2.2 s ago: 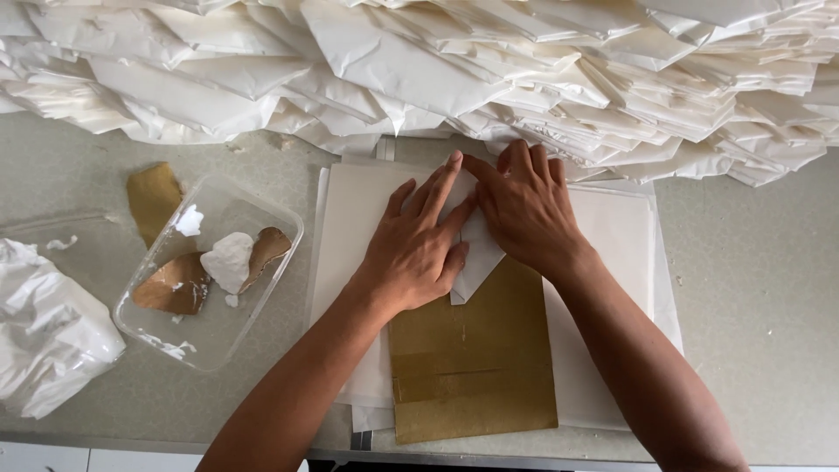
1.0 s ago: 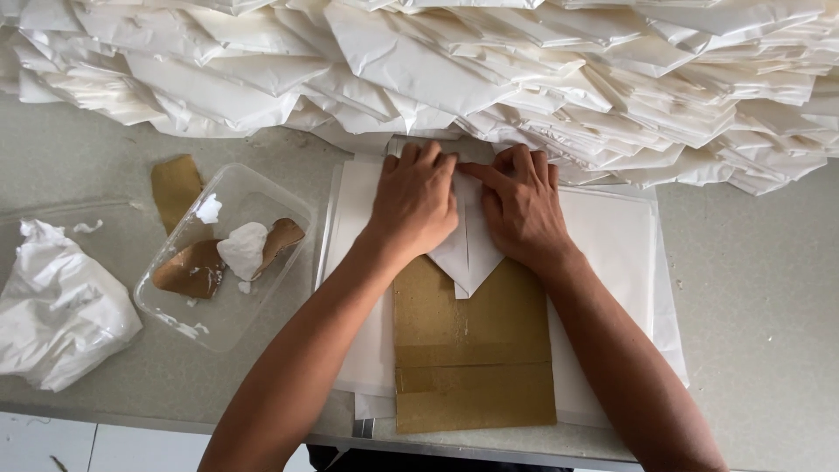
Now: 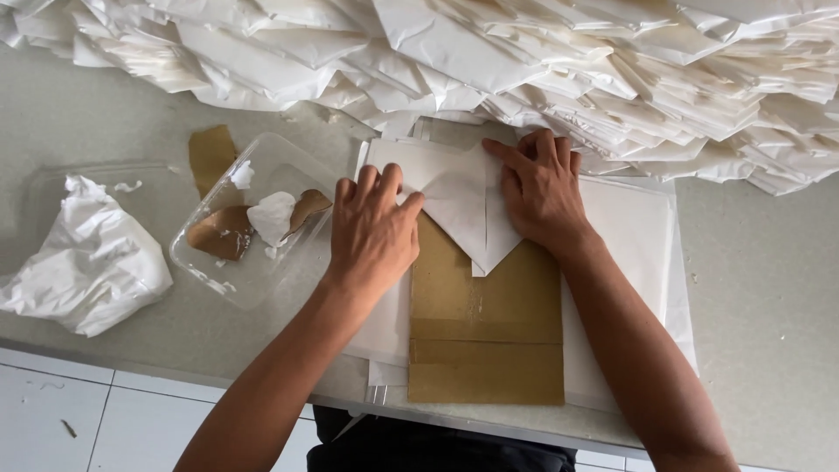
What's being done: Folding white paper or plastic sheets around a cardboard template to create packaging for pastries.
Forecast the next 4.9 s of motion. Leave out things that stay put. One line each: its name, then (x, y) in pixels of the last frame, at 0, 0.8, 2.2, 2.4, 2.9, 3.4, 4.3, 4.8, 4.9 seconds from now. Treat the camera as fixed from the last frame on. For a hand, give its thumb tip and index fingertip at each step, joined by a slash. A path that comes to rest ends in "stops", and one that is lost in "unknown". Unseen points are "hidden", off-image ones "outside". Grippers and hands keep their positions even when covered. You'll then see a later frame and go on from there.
left hand: (401, 216)/(413, 205) (442, 275)/(471, 280) (464, 204)/(483, 184) (465, 205)/(479, 196) (467, 205)/(480, 201) (468, 205)/(483, 197) (468, 205)/(483, 199) (468, 209)/(494, 201) (468, 209)/(495, 200)
right hand: (509, 172)/(489, 145) (509, 173)/(491, 144) (508, 162)/(492, 129) (499, 157)/(483, 132) (490, 147)/(478, 133) (480, 150)/(481, 130) (488, 153)/(480, 132) (494, 143)/(488, 137) (495, 147)/(490, 139)

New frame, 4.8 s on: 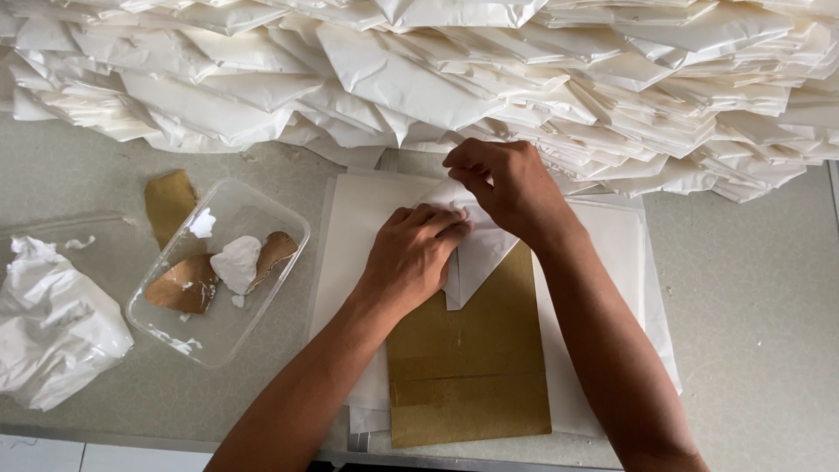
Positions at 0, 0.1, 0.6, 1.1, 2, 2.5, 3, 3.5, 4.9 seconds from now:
curved brown glue spreader: (275, 252) (275, 252) (275, 252) (275, 252) (275, 252) (275, 252) (275, 252) (275, 252) (342, 234)
left hand: (441, 240)/(466, 229) (441, 240)/(467, 228) (447, 235)/(468, 225) (431, 224)/(453, 205) (439, 239)/(454, 235) (447, 256)/(461, 235) (452, 240)/(449, 240) (442, 235)/(443, 235) (339, 251)/(338, 237)
right hand: (460, 173)/(453, 168) (461, 177)/(456, 170) (466, 192)/(459, 180) (464, 220)/(452, 198) (465, 216)/(449, 204) (497, 213)/(484, 187) (494, 206)/(484, 187) (338, 248)/(318, 240) (339, 236)/(328, 237)

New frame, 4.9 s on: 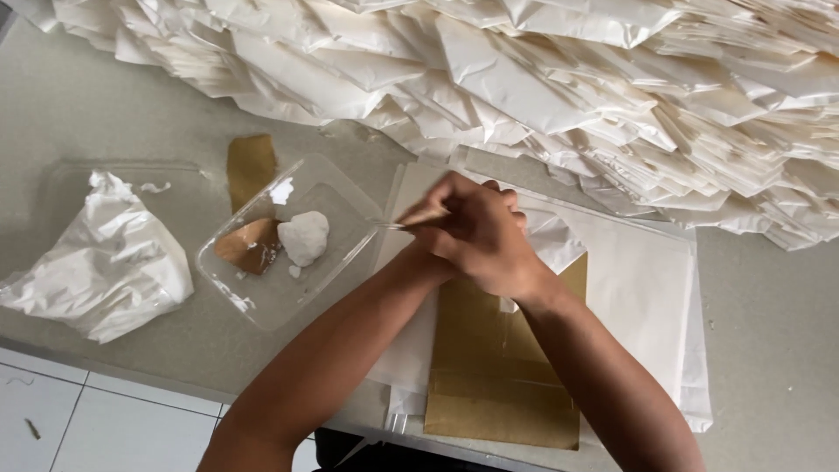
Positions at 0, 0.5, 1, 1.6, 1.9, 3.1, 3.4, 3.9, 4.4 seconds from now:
folded white paper wrapper: (532, 243) (515, 254) (518, 252) (514, 252) (517, 254) stops
curved brown glue spreader: (419, 219) (544, 253) (531, 273) (525, 278) (543, 285) (527, 274) (522, 287) (532, 324) (523, 313)
left hand: (411, 235)/(410, 221) (502, 247)/(506, 239) (504, 249)/(510, 246) (498, 247)/(508, 244) (495, 247)/(505, 245) (498, 249)/(507, 244) stops
right hand: (429, 218)/(418, 218) (554, 257)/(564, 254) (532, 288)/(540, 267) (546, 289)/(525, 285) (568, 288)/(541, 282) (555, 281)/(528, 276) (533, 302)/(523, 307) (542, 311)/(534, 330) (540, 303)/(522, 307)

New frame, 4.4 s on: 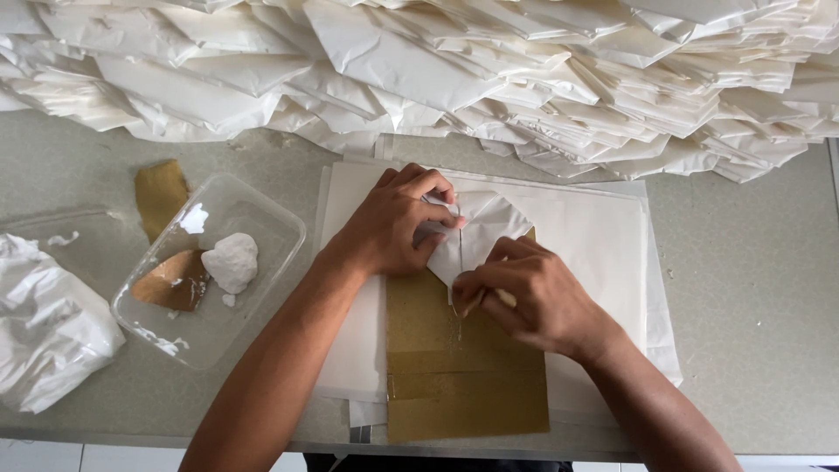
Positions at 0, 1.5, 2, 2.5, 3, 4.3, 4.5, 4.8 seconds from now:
curved brown glue spreader: (469, 300) (244, 265) stops
left hand: (439, 240)/(446, 232) (441, 234)/(445, 238) (447, 251)/(454, 239) (425, 258)/(449, 234) (440, 263)/(431, 259) (448, 233)/(449, 236) (443, 234)/(445, 243) (445, 247)/(453, 236)
right hand: (479, 290)/(460, 298) (320, 302)/(307, 301) (494, 227)/(525, 246) (502, 266)/(490, 241) (487, 264)/(483, 264) (483, 237)/(471, 234) (488, 239)/(473, 233) (484, 244)/(473, 234)

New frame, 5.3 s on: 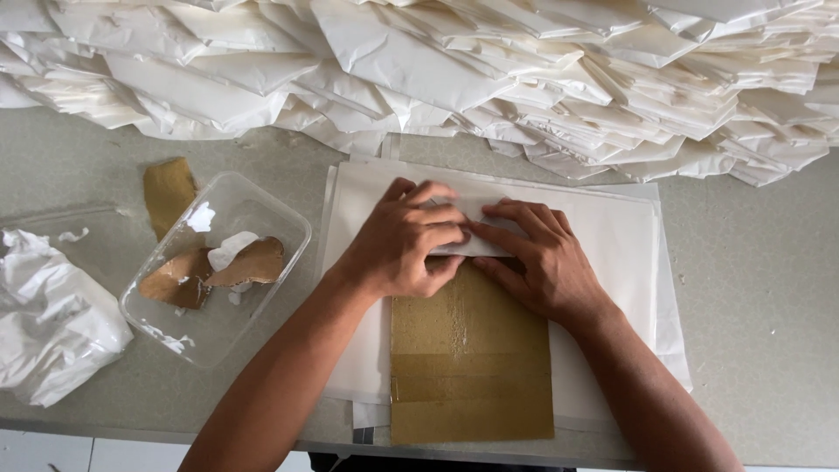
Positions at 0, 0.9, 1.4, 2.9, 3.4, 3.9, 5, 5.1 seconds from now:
folded white paper wrapper: (471, 229) (472, 222) (475, 223) (469, 215) stops
left hand: (459, 257)/(459, 247) (460, 234)/(462, 242) (464, 238)/(464, 247) (419, 210)/(439, 201) (427, 218)/(451, 208) (432, 223)/(460, 210) (414, 205)/(429, 192) (422, 208)/(438, 199)
right hand: (478, 259)/(477, 231) (486, 243)/(478, 245) (491, 245)/(490, 251) (522, 217)/(510, 204) (517, 216)/(506, 200) (500, 228)/(488, 212) (490, 228)/(493, 207) (481, 232)/(485, 209)

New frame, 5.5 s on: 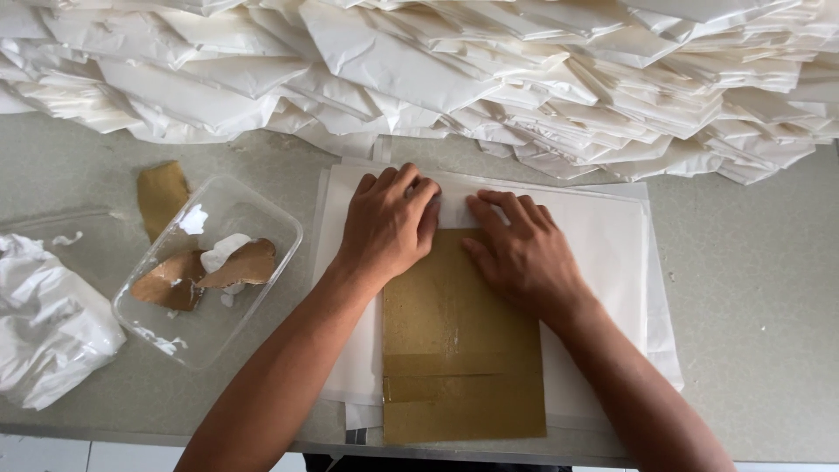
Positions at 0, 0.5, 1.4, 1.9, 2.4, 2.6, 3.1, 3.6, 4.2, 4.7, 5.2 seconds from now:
brown cardboard template: (461, 333) (458, 348) (454, 351) (460, 367) (459, 369) (458, 370) (457, 366) (461, 374) stops
folded white paper wrapper: (458, 214) (458, 224) (460, 231) (457, 246) (455, 249) (454, 248) (452, 246) (452, 256) stops
left hand: (431, 205)/(434, 197) (437, 205)/(434, 200) (448, 216)/(441, 223) (450, 222)/(441, 227) (448, 226)/(437, 244) (445, 226)/(433, 243) (433, 229)/(434, 225) (441, 241)/(445, 230) (441, 261)/(445, 230) (436, 253)/(443, 228) (435, 252)/(444, 226)
right hand: (464, 239)/(472, 203) (471, 223)/(498, 196) (472, 228)/(503, 224) (489, 227)/(491, 215) (487, 226)/(487, 219) (485, 228)/(484, 223) (497, 226)/(497, 209) (491, 232)/(492, 214) stops

